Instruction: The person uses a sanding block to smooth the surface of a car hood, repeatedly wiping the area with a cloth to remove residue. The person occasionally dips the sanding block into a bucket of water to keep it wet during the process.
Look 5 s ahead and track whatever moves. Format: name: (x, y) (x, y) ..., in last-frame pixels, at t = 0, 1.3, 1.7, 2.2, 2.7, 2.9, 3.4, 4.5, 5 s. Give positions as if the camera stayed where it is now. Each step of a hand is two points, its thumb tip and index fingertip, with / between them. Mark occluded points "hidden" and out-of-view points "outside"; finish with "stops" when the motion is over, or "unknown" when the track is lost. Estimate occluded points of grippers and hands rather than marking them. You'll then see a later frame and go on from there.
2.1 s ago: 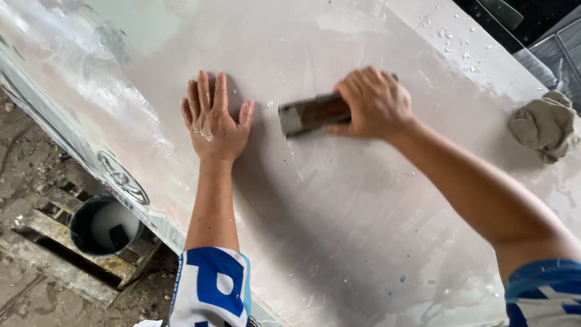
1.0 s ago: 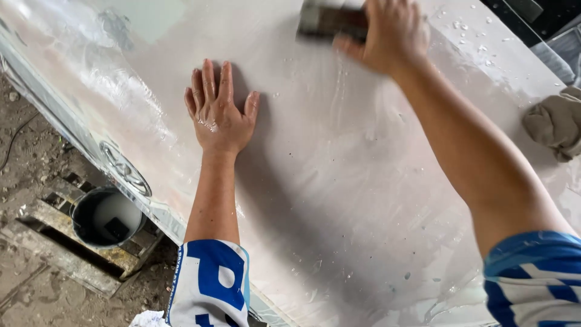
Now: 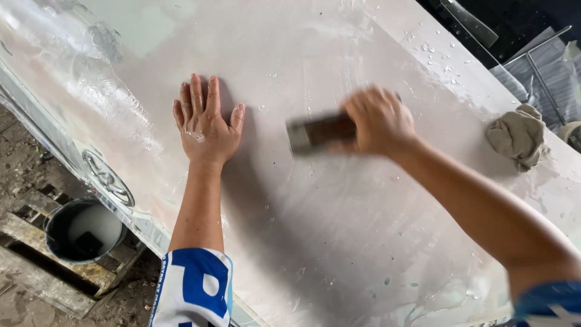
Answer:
dark rectangular sanding block: (344, 125) (359, 89) (361, 76) (368, 106) (362, 115) (435, 222) (492, 205) (492, 212) hidden
left hand: (241, 106)/(212, 77) (242, 107)/(214, 77) (246, 109)/(216, 78) (248, 110)/(218, 79) (248, 111)/(210, 76) (248, 103)/(201, 76) (443, 219)/(425, 162) (362, 159)/(355, 106) (374, 161)/(370, 107)
right hand: (331, 146)/(349, 112) (344, 107)/(369, 78) (347, 90)/(371, 60) (355, 122)/(378, 91) (351, 136)/(368, 96) (425, 243)/(438, 203) (468, 208)/(507, 209) (474, 219)/(510, 221) unknown

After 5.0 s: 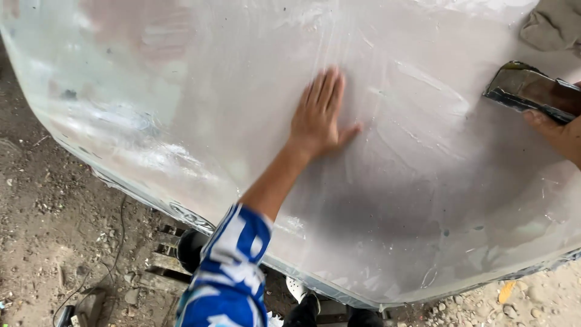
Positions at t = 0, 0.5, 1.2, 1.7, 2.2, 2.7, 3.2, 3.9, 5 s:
dark rectangular sanding block: hidden hidden (511, 126) (442, 211) (446, 210) (448, 209) (452, 205) (460, 205) (289, 49)
left hand: (359, 123)/(337, 75) (339, 151)/(318, 105) (295, 172)/(271, 130) (366, 47)/(336, 5) (330, 48)/(302, 12) (399, 85)/(365, 39) (228, 68)/(189, 54) (339, 129)/(311, 88) (211, 128)/(172, 115)

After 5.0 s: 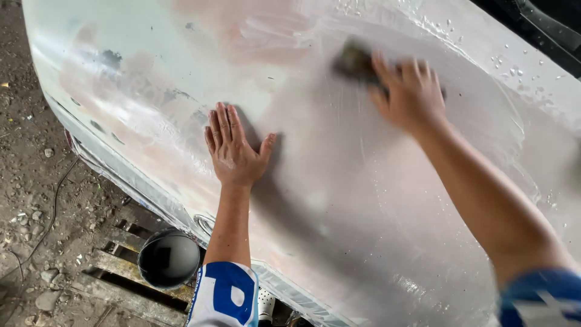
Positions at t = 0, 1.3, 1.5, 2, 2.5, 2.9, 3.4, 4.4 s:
dark rectangular sanding block: (389, 77) (396, 108) (375, 24) (375, 12) (373, 5) (363, 34) (351, 16) (356, 10)
left hand: (273, 134)/(228, 106) (266, 124)/(231, 92) (266, 123)/(230, 93) (264, 122)/(228, 93) (263, 122)/(227, 93) (262, 121)/(225, 92) (260, 117)/(224, 88) (259, 114)/(224, 87)
right hand: (374, 102)/(375, 67) (381, 120)/(378, 85) (363, 45)/(365, 6) (361, 32)/outside (357, 32)/outside (349, 62)/(348, 21) (339, 47)/(341, 3) (340, 37)/outside

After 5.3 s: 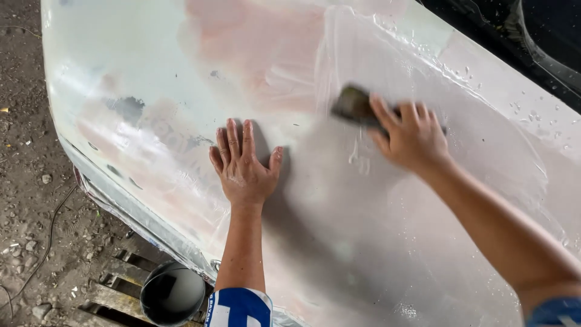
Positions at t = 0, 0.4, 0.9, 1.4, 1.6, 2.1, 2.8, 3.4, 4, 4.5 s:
dark rectangular sanding block: (389, 117) (395, 128) (399, 123) (403, 136) (402, 56) (389, 51) (371, 64) (396, 131) (401, 124) (390, 137)
right hand: (372, 127)/(371, 91) (377, 139)/(377, 103) (383, 133)/(383, 98) (388, 146)/(386, 111) (385, 76)/(390, 38) (374, 74)/(379, 36) (359, 84)/(361, 46) (381, 139)/(381, 104) (385, 132)/(386, 96) (377, 145)/(373, 112)

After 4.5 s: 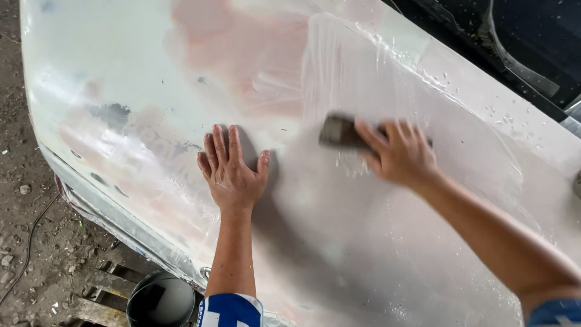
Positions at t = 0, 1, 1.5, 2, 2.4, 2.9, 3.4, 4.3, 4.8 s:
dark rectangular sanding block: (375, 137) (354, 172) (363, 166) (371, 157) (387, 98) (393, 92) (391, 97) (365, 79) (393, 84)
left hand: (264, 149)/(228, 125) (249, 143)/(227, 121) (248, 142)/(227, 120) (251, 143)/(229, 119) (250, 142)/(229, 118) (251, 145)/(230, 123) (251, 146)/(229, 123) (251, 146)/(229, 124) (267, 160)/(235, 137)
right hand: (363, 145)/(358, 113) (343, 178)/(335, 146) (351, 172)/(344, 140) (360, 166)/(352, 134) (372, 110)/(374, 75) (378, 107)/(382, 70) (376, 115)/(377, 81) (354, 105)/(349, 73) (380, 109)/(385, 72)

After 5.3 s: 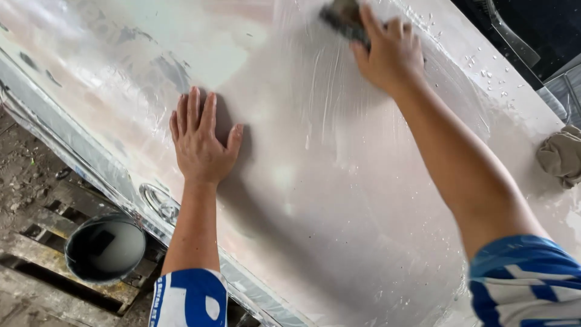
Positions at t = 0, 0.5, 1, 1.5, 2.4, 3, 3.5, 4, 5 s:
dark rectangular sanding block: (369, 36) (397, 43) (409, 35) (401, 27) (442, 255) (435, 255) (438, 254) (435, 253) (311, 214)
left hand: (239, 125)/(210, 93) (238, 122)/(210, 90) (232, 113)/(204, 79) (225, 108)/(199, 74) (369, 93)/(364, 37) (316, 182)/(315, 123) (358, 79)/(352, 23) (305, 177)/(301, 121) (309, 217)/(335, 197)
right hand: (354, 59)/(362, 18) (378, 59)/(393, 18) (382, 61)/(397, 17) (373, 53)/(389, 8) (415, 252)/(454, 236) (411, 251)/(446, 243) (414, 252)/(448, 241) (414, 261)/(451, 240) unknown

